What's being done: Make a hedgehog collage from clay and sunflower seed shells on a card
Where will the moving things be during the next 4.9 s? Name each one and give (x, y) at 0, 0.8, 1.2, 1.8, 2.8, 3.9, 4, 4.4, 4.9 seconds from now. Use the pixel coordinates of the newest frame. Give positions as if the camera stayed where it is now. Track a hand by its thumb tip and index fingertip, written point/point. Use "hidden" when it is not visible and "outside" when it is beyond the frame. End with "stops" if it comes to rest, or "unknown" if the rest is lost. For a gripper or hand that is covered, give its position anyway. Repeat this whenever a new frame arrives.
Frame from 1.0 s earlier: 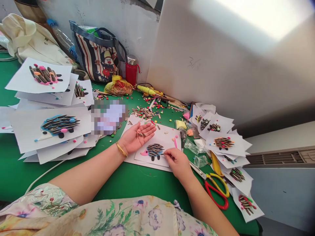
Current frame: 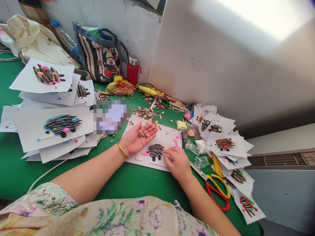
small pink clay ball: (177, 137) (177, 137) (177, 137) (177, 137) (177, 137) (177, 137) (177, 137) (177, 137) (170, 141)
left hand: (142, 123)/(152, 124) (141, 121)/(153, 123) (141, 121)/(153, 123) (141, 122)/(153, 123) (141, 120)/(145, 121) (154, 155)/(155, 144) (154, 154)/(154, 145) (152, 138)/(145, 144) (152, 135)/(147, 142)
right hand: (166, 154)/(163, 152) (172, 138)/(165, 134) (171, 153)/(168, 153) (167, 153)/(165, 154) (171, 151)/(168, 150) (166, 154)/(165, 154) (168, 153)/(166, 153) (181, 137)/(179, 136) (174, 141)/(171, 139)

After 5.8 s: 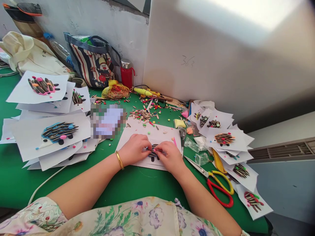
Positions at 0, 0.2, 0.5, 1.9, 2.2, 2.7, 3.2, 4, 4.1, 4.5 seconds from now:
pink clay packet: (185, 113) (185, 113) (185, 113) (185, 113) (185, 113) (176, 116) (164, 120) (164, 136) (167, 135) (163, 137)
left hand: (149, 151)/(150, 151) (149, 150)/(150, 151) (149, 150)/(150, 151) (142, 133)/(144, 127) (142, 133)/(145, 129) (143, 133)/(146, 131) (154, 124)/(153, 123) (156, 131)/(154, 133) (155, 130)/(153, 132) (159, 135)/(154, 133)
right hand: (156, 150)/(154, 151) (155, 151)/(153, 150) (154, 151)/(152, 150) (186, 123)/(184, 120) (179, 124)/(177, 120) (182, 113)/(184, 113) (171, 122)/(167, 122) (162, 138)/(160, 130) (164, 136)/(162, 131) (159, 141)/(159, 131)

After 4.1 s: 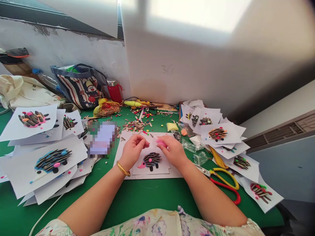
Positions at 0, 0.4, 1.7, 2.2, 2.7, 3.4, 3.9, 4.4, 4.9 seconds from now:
pink clay packet: (160, 143) (157, 145) (158, 147) (159, 148) (157, 153) (171, 138) stops
small bit of pink clay: hidden hidden hidden hidden hidden (146, 137) (147, 142) (149, 146) (154, 149)
left hand: (147, 140)/(146, 142) (152, 144)/(148, 143) (152, 147)/(151, 149) (151, 148)/(152, 149) (153, 150)/(149, 156) (150, 140)/(150, 139) (151, 144)/(147, 153) (154, 148)/(149, 155) (156, 148)/(154, 155)
right hand: (158, 144)/(155, 139) (154, 149)/(153, 140) (157, 148)/(155, 147) (158, 149)/(155, 148) (155, 152)/(154, 152) (170, 139)/(169, 134) (158, 148)/(153, 142) (155, 152)/(148, 146) (154, 152)/(154, 151)

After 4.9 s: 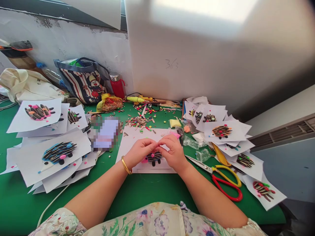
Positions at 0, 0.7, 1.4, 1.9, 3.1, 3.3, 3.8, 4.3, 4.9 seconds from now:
small bit of pink clay: (157, 144) (157, 144) (157, 144) (156, 145) (157, 144) (157, 145) (147, 149) (148, 152) (148, 153)
left hand: (159, 143)/(157, 151) (158, 143)/(157, 149) (159, 143)/(157, 151) (157, 141)/(156, 150) (156, 141)/(155, 150) (158, 144)/(156, 151) (148, 149)/(147, 149) (146, 153)/(147, 155) (146, 153)/(146, 155)
right hand: (157, 147)/(157, 146) (156, 148)/(153, 143) (156, 147)/(155, 143) (157, 147)/(154, 144) (157, 146)/(157, 145) (156, 148)/(156, 147) (160, 144)/(159, 144) (153, 149)/(151, 149) (153, 150)/(151, 150)

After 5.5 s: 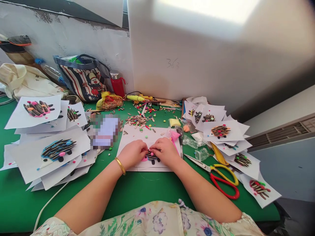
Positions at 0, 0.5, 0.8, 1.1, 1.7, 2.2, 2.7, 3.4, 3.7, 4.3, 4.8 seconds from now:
orange clay packet: (186, 128) (186, 128) (184, 128) (183, 127) (181, 127) (180, 128) (178, 127) (156, 141) (153, 143) (154, 146) (153, 146)
left hand: (146, 151)/(146, 154) (145, 151)/(146, 153) (145, 142)/(145, 144) (145, 143)/(146, 145) (145, 143)/(146, 144) (145, 143)/(146, 144) (145, 143)/(146, 144) (148, 140)/(146, 138) (151, 141)/(150, 141) (153, 146)/(154, 145) (152, 146)/(153, 145)
right hand: (151, 150)/(149, 149) (155, 146)/(152, 145) (182, 129)/(179, 129) (186, 127)/(188, 131) (188, 130)/(187, 126) (211, 117)/(208, 120) (178, 126)/(180, 126) (154, 146)/(152, 140) (158, 144)/(152, 143) (155, 146)/(156, 147) (157, 147)/(155, 146)

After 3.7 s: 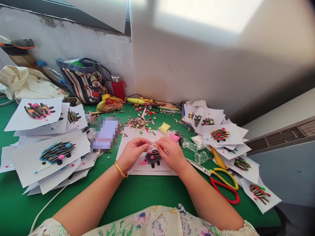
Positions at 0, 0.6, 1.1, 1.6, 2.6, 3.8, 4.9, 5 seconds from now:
orange clay packet: (154, 146) (154, 149) (154, 150) (156, 145) (170, 137) (176, 131) stops
small bit of orange clay: hidden hidden hidden hidden (144, 139) (149, 142) (149, 145) (149, 145)
left hand: (151, 144)/(150, 144) (154, 149)/(155, 148) (152, 149)/(153, 148) (149, 146)/(151, 145) (144, 137)/(145, 134) (149, 141)/(149, 143) (149, 143)/(150, 145) (148, 144)/(148, 147)
right hand: (158, 147)/(153, 146) (155, 149)/(156, 150) (157, 150)/(156, 149) (159, 147)/(158, 146) (171, 139)/(168, 135) (161, 148)/(155, 141) stops

